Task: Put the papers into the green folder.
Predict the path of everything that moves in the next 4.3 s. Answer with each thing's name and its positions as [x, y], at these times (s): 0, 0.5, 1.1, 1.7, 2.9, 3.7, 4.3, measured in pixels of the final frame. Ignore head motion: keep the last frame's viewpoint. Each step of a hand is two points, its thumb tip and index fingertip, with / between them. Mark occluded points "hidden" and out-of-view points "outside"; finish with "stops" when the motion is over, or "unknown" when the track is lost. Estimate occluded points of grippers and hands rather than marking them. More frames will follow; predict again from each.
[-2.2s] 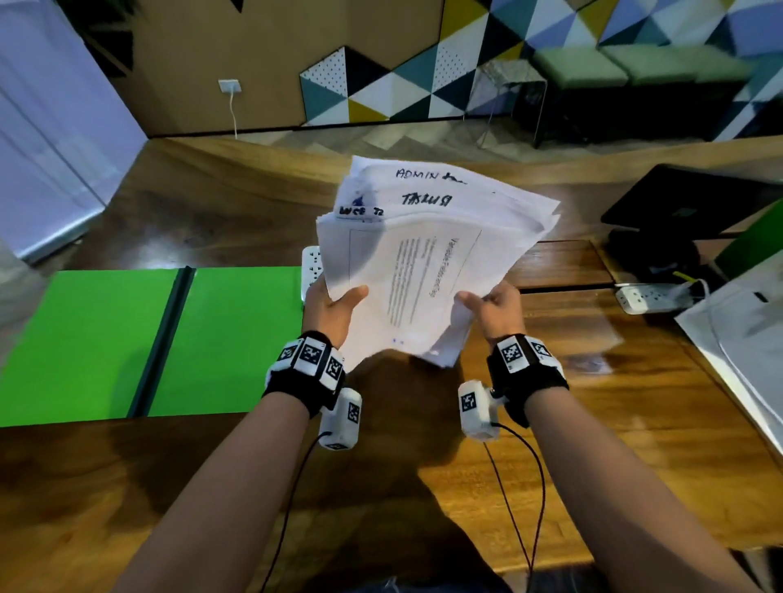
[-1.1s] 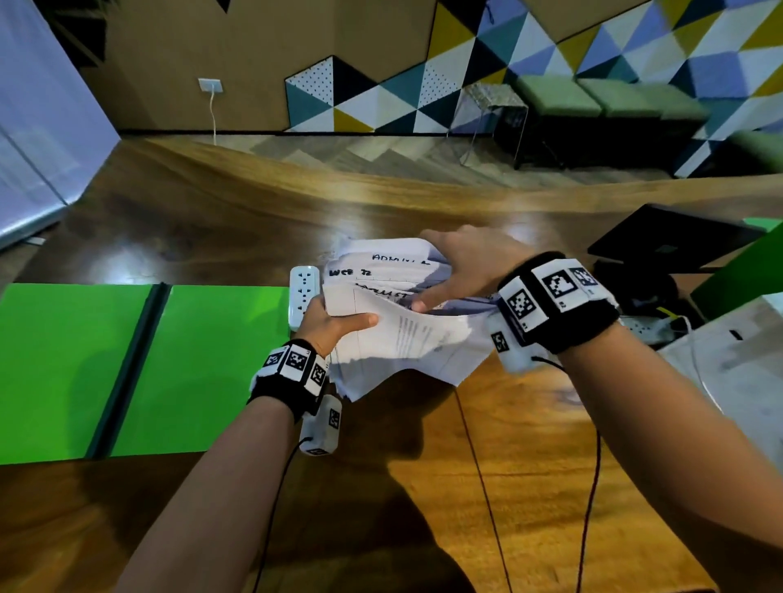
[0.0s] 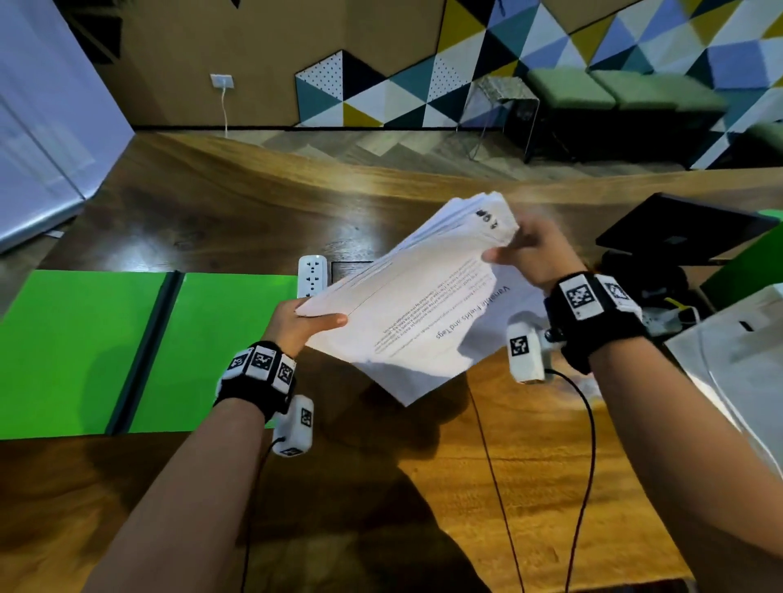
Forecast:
stack of white papers: [428, 300] [421, 320] [411, 341] [406, 340] [410, 361] [413, 348] [431, 358]
left hand: [346, 323]/[340, 307] [351, 341]/[341, 325] [344, 353]/[340, 330] [330, 360]/[332, 338] [330, 376]/[326, 373] [337, 378]/[337, 367] [394, 327]/[374, 303]
right hand: [486, 259]/[478, 231] [488, 328]/[488, 309] [483, 337]/[513, 300] [477, 348]/[480, 317] [472, 397]/[476, 383] [469, 376]/[478, 362] [475, 382]/[486, 360]

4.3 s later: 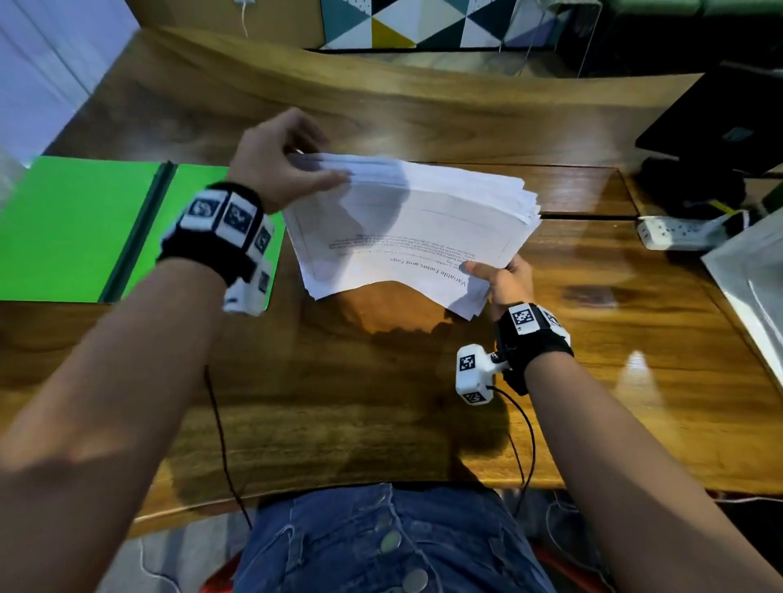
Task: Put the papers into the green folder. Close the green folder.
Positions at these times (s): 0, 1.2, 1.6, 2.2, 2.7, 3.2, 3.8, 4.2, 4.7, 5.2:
stack of white papers: [406, 230] [414, 225] [362, 176] [252, 217] [218, 228] [235, 247] [257, 296] [292, 301] [279, 299] [272, 301]
green folder: [137, 232] [137, 232] [137, 232] [137, 232] [137, 232] [136, 244] [141, 294] [179, 295] [166, 292] [154, 295]
left hand: [355, 175]/[334, 148] [397, 194]/[395, 188] [309, 167]/[293, 148] [167, 254]/[161, 230] [129, 252]/[124, 239] [129, 262]/[131, 252] [129, 312]/[136, 304] [177, 317]/[183, 310] [188, 310]/[190, 317] [204, 295]/[188, 307]
right hand: [461, 271]/[475, 245] [465, 245]/[500, 246] [367, 227]/[386, 237] [280, 228]/[288, 224] [245, 223]/[275, 211] [263, 238]/[283, 223] [282, 293]/[305, 278] [315, 298]/[338, 285] [333, 302]/[344, 275] [306, 279]/[353, 267]

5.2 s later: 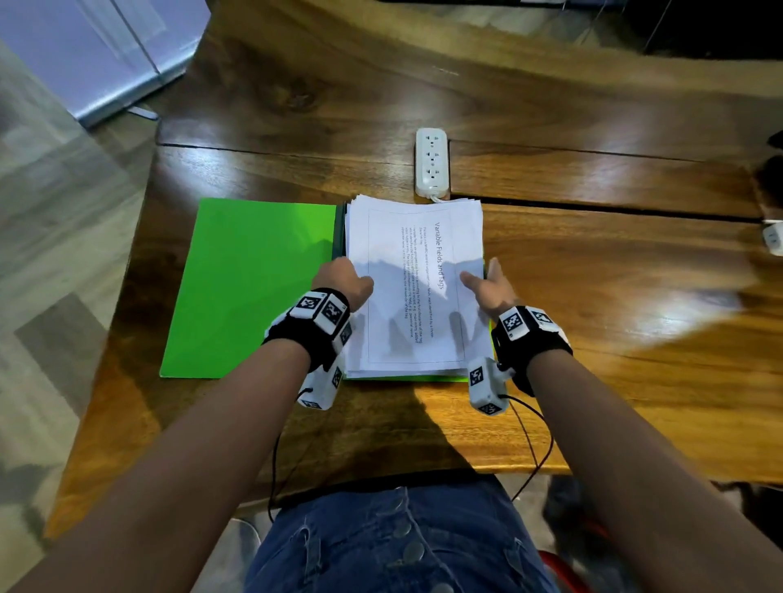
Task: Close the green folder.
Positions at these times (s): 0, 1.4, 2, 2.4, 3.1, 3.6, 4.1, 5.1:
green folder: [318, 279] [290, 280] [373, 292] [413, 289] [407, 289] [349, 266] [342, 205] [349, 188]
left hand: [361, 281]/[350, 292] [199, 247]/[198, 241] [403, 275]/[398, 224] [357, 282]/[317, 271] [357, 304]/[322, 281] [298, 285]/[251, 264] [292, 217]/[260, 199] [310, 217]/[278, 195]
right hand: [460, 271]/[495, 259] [459, 288]/[486, 280] [384, 196]/[397, 212] [484, 271]/[486, 275] [467, 280]/[465, 271] [401, 267]/[412, 242] [374, 203]/[403, 189] [386, 207]/[419, 191]

